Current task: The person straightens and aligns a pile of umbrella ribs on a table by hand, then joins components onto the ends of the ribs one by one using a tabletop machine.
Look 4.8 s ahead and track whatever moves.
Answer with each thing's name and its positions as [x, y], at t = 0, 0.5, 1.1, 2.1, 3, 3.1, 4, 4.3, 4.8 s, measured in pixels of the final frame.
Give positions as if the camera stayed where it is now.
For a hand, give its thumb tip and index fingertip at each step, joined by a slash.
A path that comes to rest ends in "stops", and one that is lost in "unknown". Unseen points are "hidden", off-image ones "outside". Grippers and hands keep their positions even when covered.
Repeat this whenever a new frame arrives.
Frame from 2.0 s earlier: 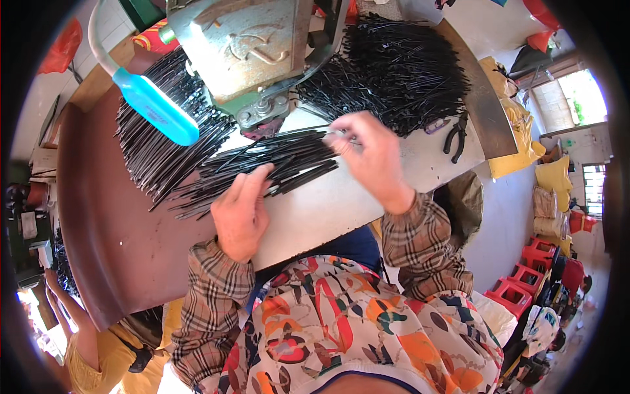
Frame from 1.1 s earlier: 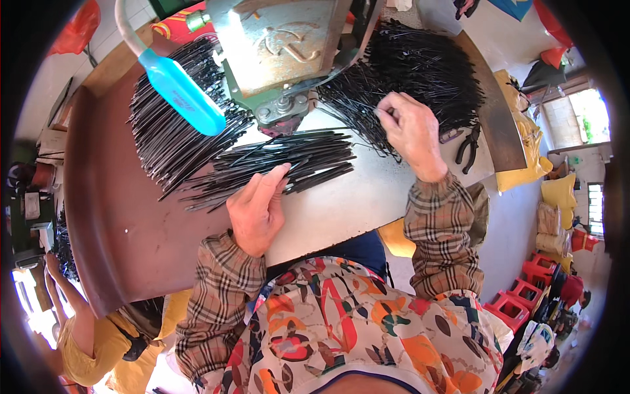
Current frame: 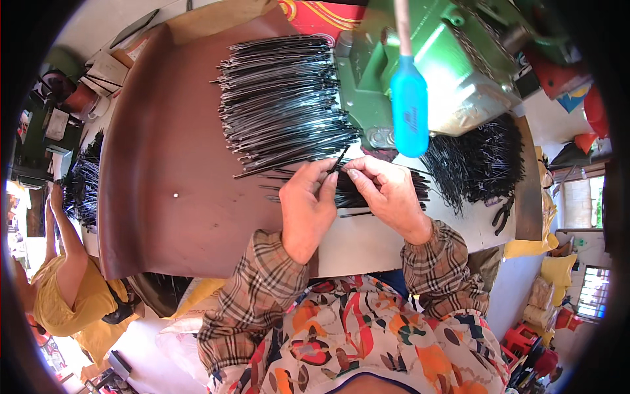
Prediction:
short black rib: [337, 163] [352, 163] [373, 152] [381, 133] [383, 133] [385, 131] [421, 176] [402, 178] [400, 166]
long black channel rib: hidden hidden hidden hidden hidden hidden hidden [314, 137] [367, 147]
thin hooked wire: [344, 168] [362, 162] [376, 153] hidden hidden hidden hidden hidden hidden
left hand: [333, 178]/[333, 164] [346, 177]/[346, 166] [361, 166]/[365, 152] [366, 138]/[376, 128] [365, 148]/[375, 132] [369, 144]/[377, 130] [363, 161]/[359, 156] [320, 138]/[323, 130] [365, 160]/[368, 140]
right hand: [355, 173]/[350, 168] [375, 169]/[368, 156] [385, 159]/[378, 153] [388, 137]/[384, 135] [391, 141]/[388, 138] [394, 139]/[390, 136] [414, 172]/[409, 171] [398, 173]/[391, 169] [392, 156]/[382, 149]

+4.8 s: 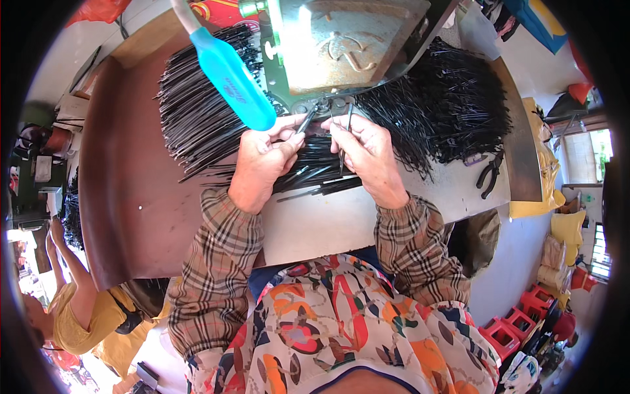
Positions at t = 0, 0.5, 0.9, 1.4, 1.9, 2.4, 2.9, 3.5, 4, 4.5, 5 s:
short black rib: [345, 138] [345, 138] [346, 132] [346, 129] [350, 127] [348, 126] [354, 117] [355, 114] [358, 103] [360, 100] [365, 98]
long black channel rib: [304, 125] [308, 127] [307, 122] hidden hidden hidden [307, 121] [318, 116] [312, 108] [314, 99] [321, 95]
left hand: [301, 139]/[306, 118] [304, 139]/[308, 122] [307, 135]/[311, 115] [299, 139]/[309, 111] [297, 140]/[308, 108] [297, 141]/[308, 110] [285, 136]/[289, 135] [296, 124]/[300, 131] [297, 111]/[305, 113] [301, 92]/[294, 103] [308, 94]/[303, 107]
right hand: [332, 129]/[323, 124] [333, 128]/[325, 128] [333, 121]/[324, 118] [334, 119]/[324, 117] [337, 118]/[327, 125] [336, 117]/[327, 121] [348, 111]/[344, 112] [350, 106]/[349, 109] [354, 95]/[351, 95] [356, 90]/[353, 92] [357, 91]/[358, 92]

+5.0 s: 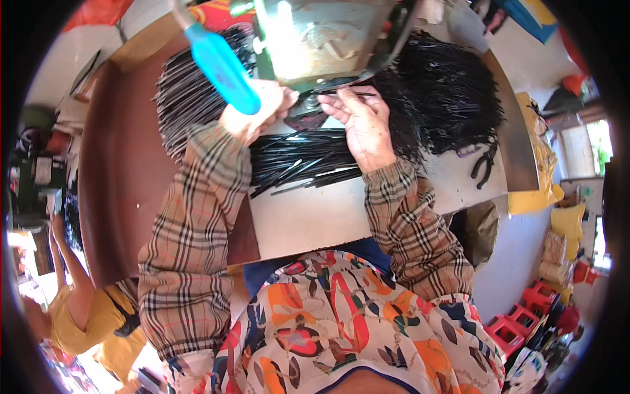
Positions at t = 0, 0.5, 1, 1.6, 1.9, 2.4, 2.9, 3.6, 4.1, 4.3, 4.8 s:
short black rib: [350, 94] [376, 204] [335, 211] [310, 197] [297, 198] [294, 198] [295, 192] [289, 197] [279, 195] [281, 192] [286, 186]
long black channel rib: [307, 93] [342, 186] [327, 180] [312, 164] [302, 164] [300, 165] [299, 156] [293, 162] [283, 155] [287, 149] [286, 143]
long thin black rod: hidden hidden hidden [361, 178] [327, 174] [327, 176] [323, 166] [325, 173] [300, 169] [300, 170] [302, 164]
left hand: [294, 92]/[290, 105] [278, 182]/[276, 176] [292, 159]/[299, 144] [319, 134]/[318, 114] [314, 134]/[313, 112] [316, 134]/[313, 112] [312, 116]/[309, 96] [308, 130]/[309, 115] [296, 161]/[300, 157] [301, 159]/[304, 154] [306, 148]/[308, 142]
right hand: [342, 87]/[343, 89] [377, 205]/[372, 193] [446, 128]/[449, 117] [335, 122]/[330, 122] [317, 121]/[311, 123] [317, 121]/[312, 124] [315, 103]/[310, 110] [315, 102]/[313, 112] [310, 111]/[305, 114] [308, 116]/[306, 120] [309, 103]/[306, 107]

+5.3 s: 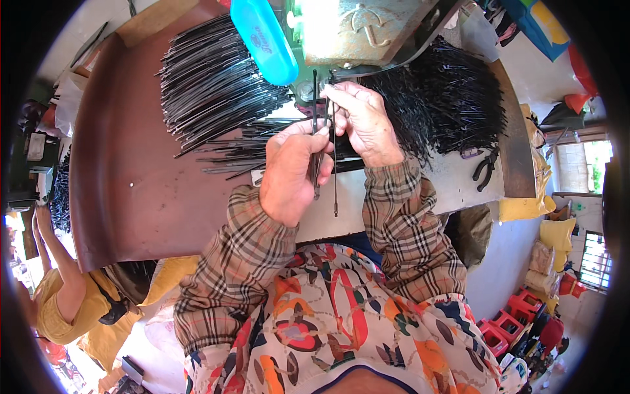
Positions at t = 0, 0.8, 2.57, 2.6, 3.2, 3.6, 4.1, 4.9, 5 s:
short black rib: [316, 172] [124, 219] stops
long black channel rib: [315, 130] [126, 199] stops
long thin black rod: [335, 150] [128, 199] stops
short black rib: hidden hidden hidden hidden [318, 110] [311, 111] [314, 109] [326, 85] [325, 86]
thin hooked wire: hidden hidden [398, 140] [391, 143] [340, 114] [327, 111] [333, 113] hidden hidden
left hand: [326, 130]/[331, 133] [218, 182]/[213, 172] [353, 128]/[354, 124] [357, 121]/[358, 117] [318, 116]/[318, 105] [314, 119]/[309, 114] [313, 118]/[312, 110] [312, 93]/[319, 81] [311, 93]/[319, 83]
right hand: [328, 86]/[325, 95] [351, 158]/[351, 153] [414, 143]/[417, 140] [404, 148]/[406, 145] [349, 121]/[344, 116] [341, 121]/[339, 115] [339, 119]/[338, 117] [343, 92]/[336, 91] [340, 93]/[334, 92]

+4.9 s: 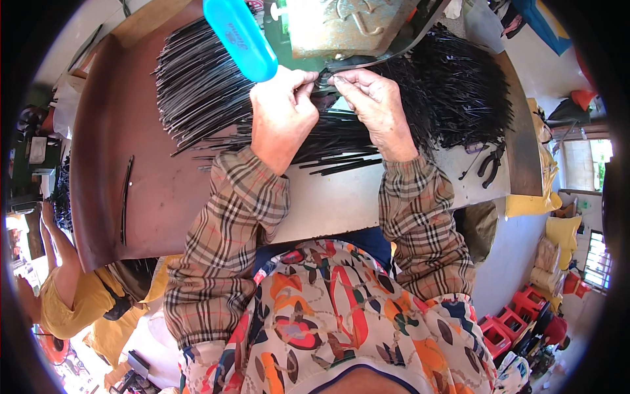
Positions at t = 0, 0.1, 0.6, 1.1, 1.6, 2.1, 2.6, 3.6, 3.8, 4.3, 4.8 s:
short black rib: [321, 78] [320, 78] [320, 80] [309, 131] [357, 129] [353, 139] [356, 115] [352, 121] [353, 116] [358, 105] [361, 103]
left hand: [306, 86]/[314, 74] [305, 86]/[313, 75] [305, 92]/[311, 80] [317, 96]/[314, 104] [333, 130]/[332, 137] [248, 100]/[243, 95] [305, 107]/[303, 100] [311, 103]/[315, 94] [314, 99]/[315, 86] [307, 98]/[314, 82] [307, 104]/[319, 81]
right hand: [338, 84]/[332, 84] [336, 85]/[330, 85] [334, 85]/[331, 84] [323, 106]/[320, 101] [354, 114]/[346, 112] [345, 122]/[336, 116] [333, 100]/[325, 103] [334, 106]/[324, 105] [335, 100]/[324, 98] [341, 88]/[331, 91] [340, 89]/[333, 95]

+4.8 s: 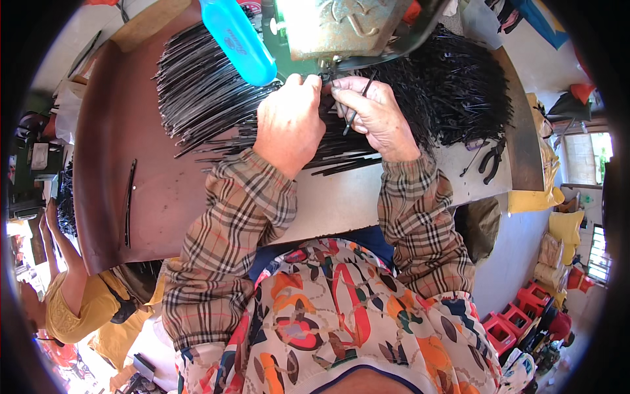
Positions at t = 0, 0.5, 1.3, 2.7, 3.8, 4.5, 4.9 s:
short black rib: [359, 103] [365, 102] [358, 94] [363, 75] [304, 181] [296, 185] [300, 189]
long black channel rib: [306, 96] [303, 97] [323, 93] [323, 68] [302, 150] [303, 145] [306, 141]
left hand: [306, 105]/[318, 83] [283, 118]/[290, 111] [304, 103]/[306, 101] [301, 72]/[293, 81] [305, 111]/[315, 108] [320, 115]/[317, 89] [322, 110]/[322, 86]
right hand: [338, 90]/[331, 96] [347, 87]/[341, 90] [352, 86]/[347, 89] [351, 70]/[349, 67] [342, 113]/[339, 99] [324, 96]/[317, 98] [325, 93]/[318, 97]

